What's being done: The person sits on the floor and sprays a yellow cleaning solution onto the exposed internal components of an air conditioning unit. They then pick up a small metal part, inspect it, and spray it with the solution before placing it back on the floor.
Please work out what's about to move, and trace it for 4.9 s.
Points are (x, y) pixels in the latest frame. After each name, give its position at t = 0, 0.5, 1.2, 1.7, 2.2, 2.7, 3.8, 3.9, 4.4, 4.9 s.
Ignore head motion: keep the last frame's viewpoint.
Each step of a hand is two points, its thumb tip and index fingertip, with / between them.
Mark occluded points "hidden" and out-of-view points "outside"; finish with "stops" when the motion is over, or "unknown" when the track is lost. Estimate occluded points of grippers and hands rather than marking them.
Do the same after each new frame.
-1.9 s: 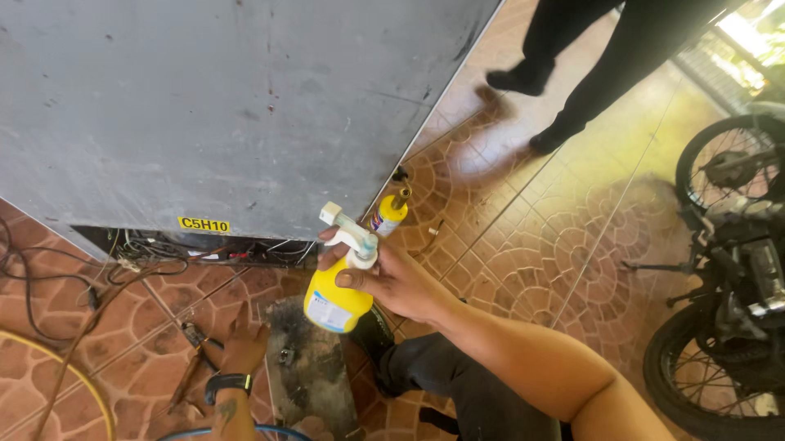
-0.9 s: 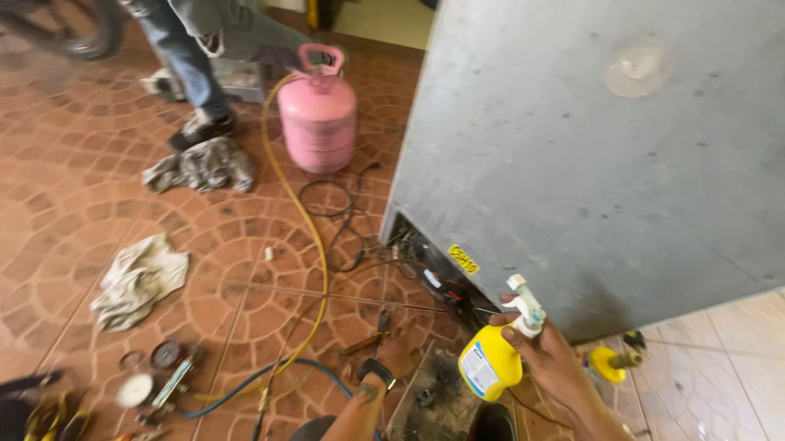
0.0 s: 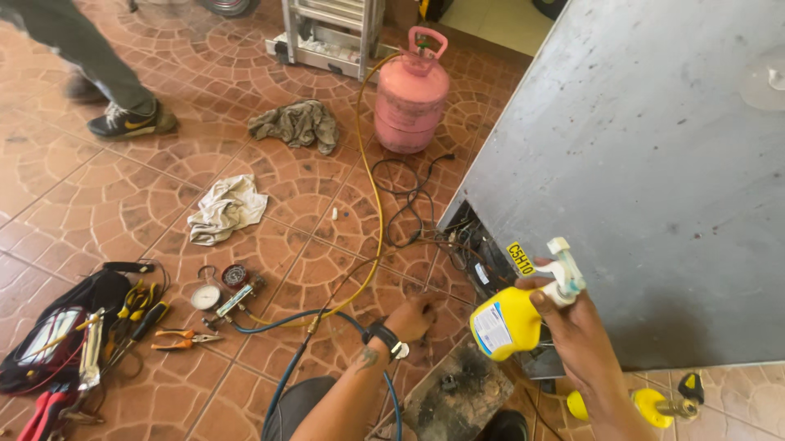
yellow spray bottle: (515, 314) (447, 214) (385, 195) (380, 175) (325, 232) (310, 243) (320, 238) (317, 238) (322, 228) (324, 240)
blue hose with brass fitting: (290, 367) (290, 367) (290, 367) (290, 367) (216, 420) (215, 349) (216, 350) (217, 350) (226, 321) (235, 328)
left hand: (433, 311)/(442, 296) (389, 243)/(391, 218) (180, 289)/(161, 266) (125, 334)/(125, 307) (188, 344)/(186, 319) (202, 359)/(192, 337) (216, 364)/(195, 337) (216, 364)/(195, 337) (201, 372)/(194, 348) (203, 385)/(197, 355)
right hand: (533, 289)/(538, 261) (451, 188)/(449, 155) (348, 157)/(348, 152) (337, 139)/(334, 125) (278, 235)/(273, 217) (255, 252)/(251, 237) (256, 250)/(254, 233) (254, 247)/(245, 231) (267, 234)/(258, 220) (276, 254)/(279, 234)

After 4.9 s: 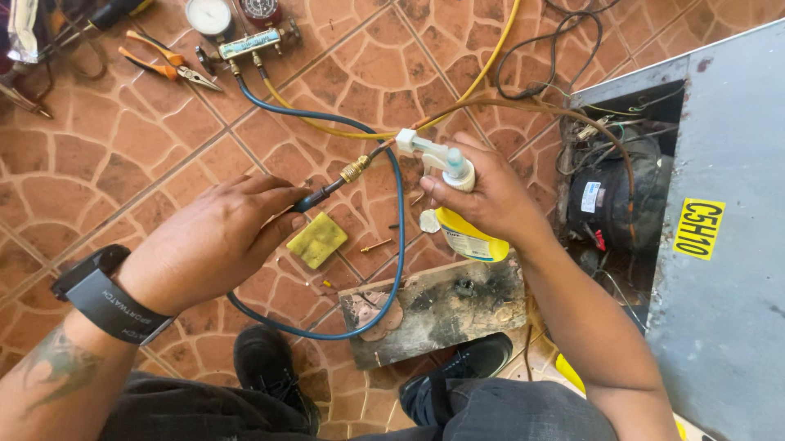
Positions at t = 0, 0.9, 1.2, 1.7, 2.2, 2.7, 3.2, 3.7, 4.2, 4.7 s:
yellow spray bottle: (465, 208) (458, 208) (467, 203) (476, 199) (484, 200) (484, 200) (483, 176) (447, 155) (437, 159) (434, 161)
blue hose with brass fitting: (294, 208) (296, 208) (296, 207) (295, 208) (293, 205) (266, 229) stops
left hand: (298, 223)/(301, 198) (295, 221)/(301, 202) (292, 219)/(299, 200) (292, 221)/(298, 200) (291, 220)/(296, 199) (279, 202)/(277, 171) (240, 183)/(191, 135) (254, 177)/(185, 119) stops
right hand: (423, 186)/(435, 174) (416, 183)/(425, 172) (428, 174)/(431, 161) (451, 162)/(448, 141) (462, 160)/(461, 145) (463, 163)/(461, 144) (453, 157)/(453, 141) (420, 143)/(420, 131) (409, 148)/(411, 136) (406, 153)/(407, 139)

